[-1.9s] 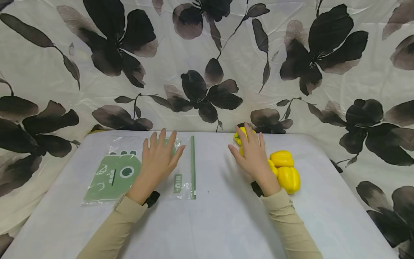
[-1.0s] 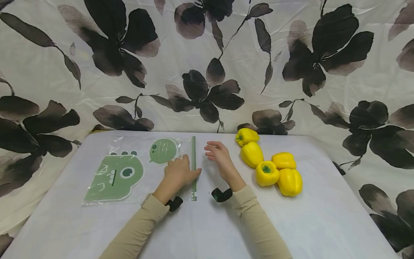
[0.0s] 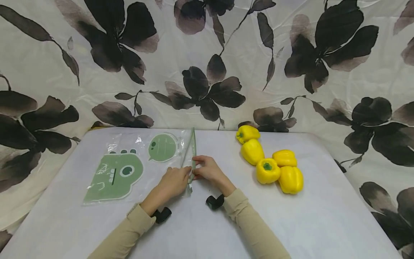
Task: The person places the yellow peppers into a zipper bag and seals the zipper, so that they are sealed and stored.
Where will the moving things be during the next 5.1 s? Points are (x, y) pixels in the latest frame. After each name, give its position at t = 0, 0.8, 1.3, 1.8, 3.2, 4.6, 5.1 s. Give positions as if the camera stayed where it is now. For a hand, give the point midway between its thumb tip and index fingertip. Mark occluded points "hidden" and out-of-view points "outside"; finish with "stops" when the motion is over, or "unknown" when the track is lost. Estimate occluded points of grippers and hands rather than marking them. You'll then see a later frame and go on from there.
yellow bell pepper: (253, 151) (253, 151) (250, 150) (240, 154) (187, 152) (186, 143) (186, 143)
left hand: (185, 170) (186, 174) (185, 173) (185, 173) (187, 178) (190, 177) (192, 176)
right hand: (187, 165) (225, 136) (239, 146) (231, 145) (188, 151) (228, 140) (257, 170)

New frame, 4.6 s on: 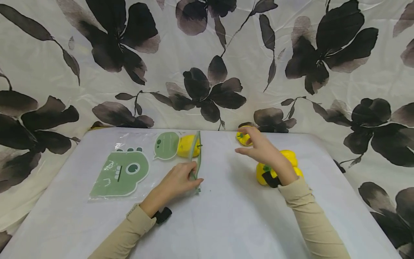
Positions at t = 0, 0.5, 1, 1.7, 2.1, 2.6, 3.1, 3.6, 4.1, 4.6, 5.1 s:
clear zipper bag with green dinosaur print: (147, 163) (146, 163) (147, 163) (147, 164) (147, 163) (147, 165) (148, 165) (152, 162) (152, 161) (154, 168) (154, 168)
yellow bell pepper: (265, 173) (267, 172) (264, 169) (226, 131) (205, 148) (196, 158) (188, 158) stops
yellow bell pepper: (298, 174) (298, 174) (298, 174) (298, 174) (298, 174) (298, 174) (298, 174) (298, 174) (298, 174) (298, 174) (314, 167)
left hand: (192, 178) (194, 177) (194, 176) (193, 173) (193, 171) (195, 174) (194, 174) (198, 169) (198, 168) (202, 173) (201, 173)
right hand: (230, 141) (259, 171) (257, 167) (222, 132) (203, 148) (193, 159) (192, 162) (194, 158) (231, 134) (283, 152) (281, 168)

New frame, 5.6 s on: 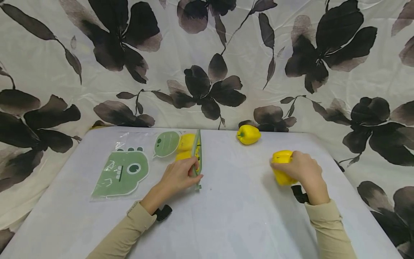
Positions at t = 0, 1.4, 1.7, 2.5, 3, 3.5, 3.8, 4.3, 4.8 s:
yellow bell pepper: (285, 173) (212, 149) (211, 154) (192, 155) (187, 154) (180, 154) stops
right hand: (274, 163) (209, 147) (208, 152) (193, 157) (195, 159) (193, 160) (209, 145) (273, 135) (277, 158)

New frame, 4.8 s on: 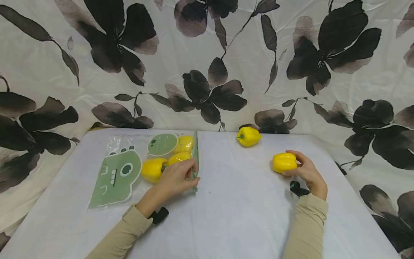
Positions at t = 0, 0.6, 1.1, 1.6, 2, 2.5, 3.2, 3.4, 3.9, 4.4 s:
yellow bell pepper: (285, 163) (275, 153) (241, 139) (203, 157) (195, 163) (190, 164) (182, 161) stops
right hand: (278, 161) (269, 151) (235, 138) (198, 153) (190, 160) (192, 165) (196, 157) (213, 139) (233, 135) (235, 135)

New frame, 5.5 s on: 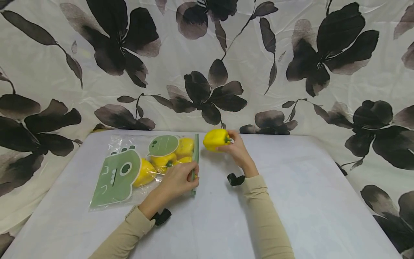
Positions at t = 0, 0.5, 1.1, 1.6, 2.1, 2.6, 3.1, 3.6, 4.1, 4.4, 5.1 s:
yellow bell pepper: (217, 140) (200, 147) (194, 148) (189, 148) (186, 149) (183, 149) stops
left hand: (191, 176) (190, 177) (190, 176) (190, 177) (191, 177) (191, 177) (192, 175) (194, 176) (193, 172) (180, 181) (184, 186)
right hand: (215, 139) (199, 148) (194, 148) (191, 148) (191, 147) (188, 147) (194, 163) (191, 167) (192, 168) (199, 172) (185, 188)

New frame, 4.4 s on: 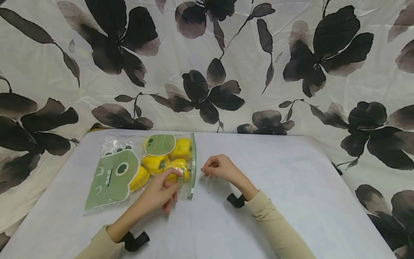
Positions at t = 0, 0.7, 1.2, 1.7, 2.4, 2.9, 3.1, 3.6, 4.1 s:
left hand: (177, 180) (182, 185) (182, 188) (184, 189) (182, 190) (183, 192) (184, 191) (179, 195) (103, 164)
right hand: (197, 171) (183, 187) (184, 181) (188, 159) (189, 138) (191, 137) (192, 148) (191, 160) (191, 160)

